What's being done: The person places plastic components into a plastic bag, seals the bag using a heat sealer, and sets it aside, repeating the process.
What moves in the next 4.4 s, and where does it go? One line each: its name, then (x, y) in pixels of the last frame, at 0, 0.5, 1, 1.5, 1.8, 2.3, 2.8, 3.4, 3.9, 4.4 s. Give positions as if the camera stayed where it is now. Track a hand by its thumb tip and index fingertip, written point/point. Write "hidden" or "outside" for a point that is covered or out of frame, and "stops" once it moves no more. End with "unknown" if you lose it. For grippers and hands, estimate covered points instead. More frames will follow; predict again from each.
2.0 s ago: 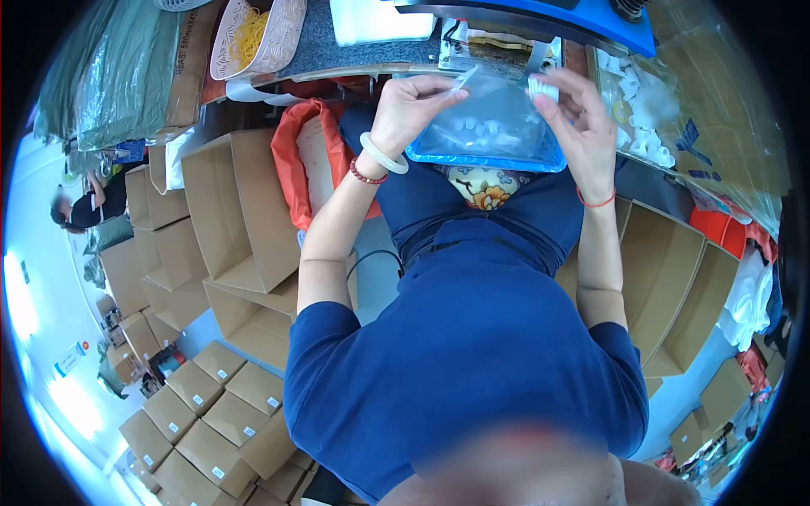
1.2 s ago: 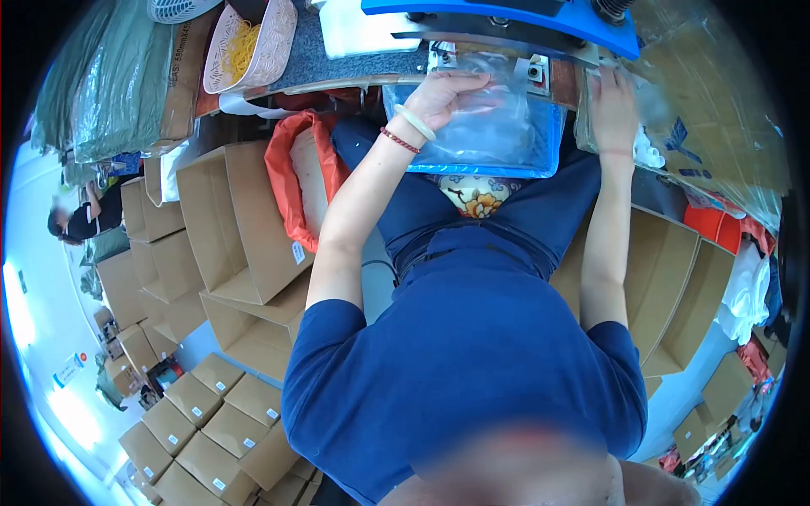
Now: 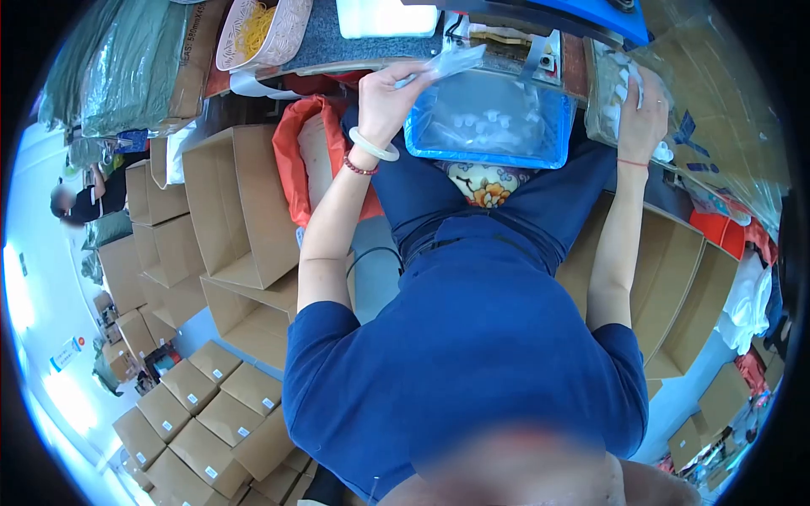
clear plastic bag: (445, 63) (501, 106) (509, 72) (503, 78) (503, 78) hidden hidden hidden hidden hidden
white plastic spout: (629, 76) (525, 84) (509, 36) hidden hidden hidden hidden hidden hidden hidden
clear plastic bag: hidden hidden hidden (405, 29) (424, 47) (504, 96) (489, 70) (489, 70) hidden hidden
white plastic spout: hidden hidden hidden hidden (551, 93) (517, 85) hidden hidden hidden hidden
clear plastic bag: hidden hidden hidden hidden hidden hidden hidden (442, 66) (500, 116) (503, 85)
white plastic spout: hidden hidden hidden hidden hidden hidden hidden (525, 108) (521, 91) hidden
left hand: (426, 77)/(423, 68) (485, 99)/(485, 95) (495, 63)/(506, 65) (427, 56)/(416, 26) (416, 69)/(411, 60) (485, 114)/(490, 116) (475, 73)/(475, 71) (427, 76)/(424, 69) (484, 119)/(490, 118) (471, 68)/(470, 62)
right hand: (632, 78)/(640, 66) (531, 96)/(530, 75) (595, 66)/(600, 52) (626, 76)/(630, 63) (555, 101)/(555, 85) (521, 91)/(522, 76) (609, 92)/(604, 73) (526, 119)/(524, 101) (525, 99)/(522, 83) (607, 98)/(611, 86)

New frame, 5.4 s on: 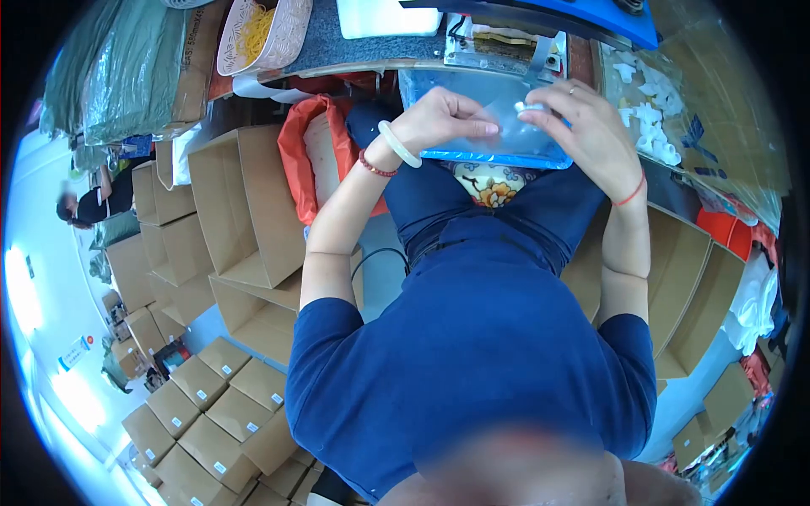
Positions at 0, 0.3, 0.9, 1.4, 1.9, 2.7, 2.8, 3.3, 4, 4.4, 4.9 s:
clear plastic bag: (506, 126) (507, 83) (506, 89) (506, 89) hidden hidden hidden hidden hidden hidden hidden
white plastic spout: (528, 109) (511, 40) (507, 62) (502, 86) hidden hidden hidden hidden hidden hidden hidden
clear plastic bag: hidden hidden (407, 49) (464, 77) (503, 115) (506, 96) (506, 96) hidden hidden hidden hidden
white plastic spout: hidden hidden hidden (532, 93) (527, 63) hidden hidden hidden hidden hidden hidden
clear plastic bag: hidden hidden hidden hidden hidden (399, 54) (398, 53) (441, 63) (512, 120) (508, 90) (508, 88)
white plastic spout: hidden hidden hidden hidden hidden hidden hidden (611, 89) (529, 89) hidden hidden
left hand: (493, 130)/(497, 129) (496, 75)/(507, 77) (424, 74)/(422, 48) (450, 90)/(448, 79) (494, 104)/(504, 106) (410, 61)/(412, 49) (410, 59)/(413, 48) (435, 77)/(430, 66) (493, 120)/(499, 121) (499, 67)/(507, 71) (401, 68)/(400, 56)
right hand: (537, 110)/(540, 96) (595, 77)/(602, 63) (626, 93)/(636, 87) (531, 103)/(533, 84) (532, 81)/(532, 67) (618, 85)/(618, 67) (620, 83)/(619, 63) (610, 97)/(610, 74) (532, 96)/(530, 82) (611, 58)/(609, 46) (611, 84)/(616, 74)

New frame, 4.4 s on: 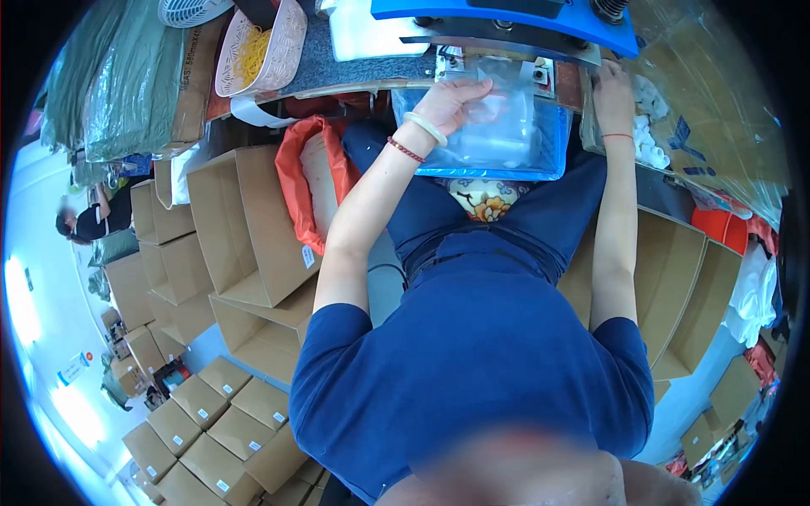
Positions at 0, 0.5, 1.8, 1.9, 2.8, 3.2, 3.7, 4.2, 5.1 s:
clear plastic bag: hidden (379, 75) (501, 98) (501, 98) (501, 98) hidden hidden hidden hidden
clear plastic bag: hidden hidden hidden hidden (434, 85) (386, 81) (477, 125) (497, 94) (472, 147)
white plastic spout: hidden hidden hidden hidden (524, 125) (515, 128) (496, 103) (497, 54) (493, 55)
left hand: (487, 84)/(496, 88) (393, 88)/(392, 77) (383, 36)/(365, 25) (370, 34)/(346, 15) (420, 98)/(416, 90) (396, 89)/(396, 81) (464, 124)/(464, 114) (487, 85)/(497, 85) (411, 101)/(411, 91)
right hand: (596, 67)/(594, 56) (596, 94)/(601, 84) (602, 86)/(607, 72) (603, 87)/(608, 74) (526, 131)/(530, 116) (516, 141)/(518, 124) (506, 110)/(507, 89) (593, 81)/(595, 67) (532, 119)/(533, 103)

